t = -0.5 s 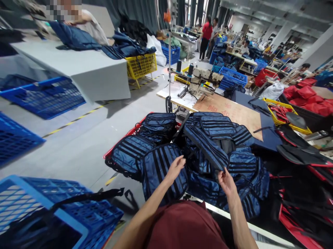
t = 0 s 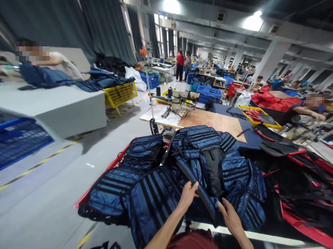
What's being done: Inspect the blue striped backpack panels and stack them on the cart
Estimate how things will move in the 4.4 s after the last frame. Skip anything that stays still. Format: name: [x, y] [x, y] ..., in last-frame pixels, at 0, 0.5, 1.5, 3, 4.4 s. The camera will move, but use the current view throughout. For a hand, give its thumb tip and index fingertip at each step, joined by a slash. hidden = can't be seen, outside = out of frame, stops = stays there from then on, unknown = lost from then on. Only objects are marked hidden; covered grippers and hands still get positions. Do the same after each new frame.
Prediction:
blue striped backpack panel: [198, 190] [195, 188] [223, 183] [213, 182] [208, 178]
right hand: [217, 205]/[219, 200] [204, 204]/[201, 198] [225, 179]/[227, 177] [241, 167]/[239, 170] [249, 176]/[244, 168]

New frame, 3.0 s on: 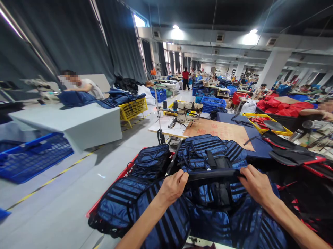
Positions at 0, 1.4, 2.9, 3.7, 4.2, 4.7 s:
blue striped backpack panel: [213, 188] [209, 185] [158, 208] [162, 208] stops
blue striped backpack panel: [213, 164] [213, 164] [213, 164] [212, 167] [221, 180] [208, 189]
left hand: [181, 175]/[186, 173] [159, 174]/[166, 170] [136, 188]/[134, 183] [170, 218]/[171, 209] [194, 210]/[196, 208] [195, 176]/[199, 177]
right hand: [240, 173]/[240, 177] [250, 184]/[245, 175] [177, 188]/[180, 187] [214, 181]/[216, 184] [240, 172]/[234, 175] [227, 186]/[229, 184]

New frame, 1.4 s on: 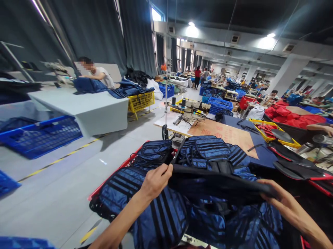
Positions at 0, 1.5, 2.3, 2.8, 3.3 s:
blue striped backpack panel: [216, 187] [158, 202] [162, 202] stops
blue striped backpack panel: [216, 167] [216, 167] [216, 168] [224, 182] [214, 190]
left hand: [168, 169]/[175, 166] [141, 179]/[138, 174] [169, 213]/[171, 204] [195, 209]/[196, 207] [200, 176]/[204, 177]
right hand: [259, 192]/[254, 182] [178, 184]/[181, 183] [215, 182]/[216, 186] [244, 178]/[237, 180] [231, 190]/[232, 188]

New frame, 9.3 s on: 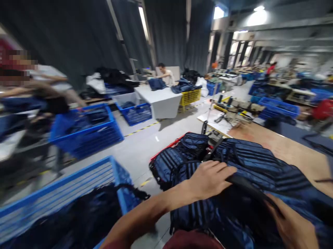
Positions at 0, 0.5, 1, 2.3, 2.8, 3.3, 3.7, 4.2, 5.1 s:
blue striped backpack panel: [245, 207] [219, 198] [218, 180] [196, 186] stops
blue striped backpack panel: hidden hidden hidden hidden hidden hidden outside [265, 223] [260, 226]
left hand: [236, 184]/[237, 174] [208, 160]/[208, 157] [187, 164]/[185, 163] [190, 209]/[192, 201] [212, 214]/[209, 201] [211, 225]/[212, 213] [220, 226]/[221, 216] [251, 185]/[254, 194] [266, 215]/[258, 214]
right hand: [269, 205]/[264, 196] [260, 206]/[250, 200] [272, 181]/[273, 195] unknown

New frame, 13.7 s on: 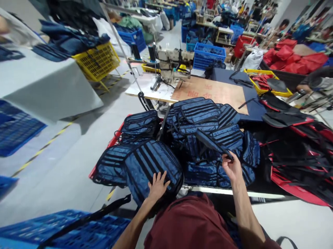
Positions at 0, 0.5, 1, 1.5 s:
blue striped backpack panel: [213, 145] [202, 169] [200, 165] [190, 161]
left hand: [169, 177]/[166, 171] [179, 154]/[182, 157] [191, 165]/[196, 160] [182, 145]/[180, 145]
right hand: [228, 153]/[230, 153] [222, 173]/[229, 180] [215, 174]/[215, 180] [208, 183]/[208, 171]

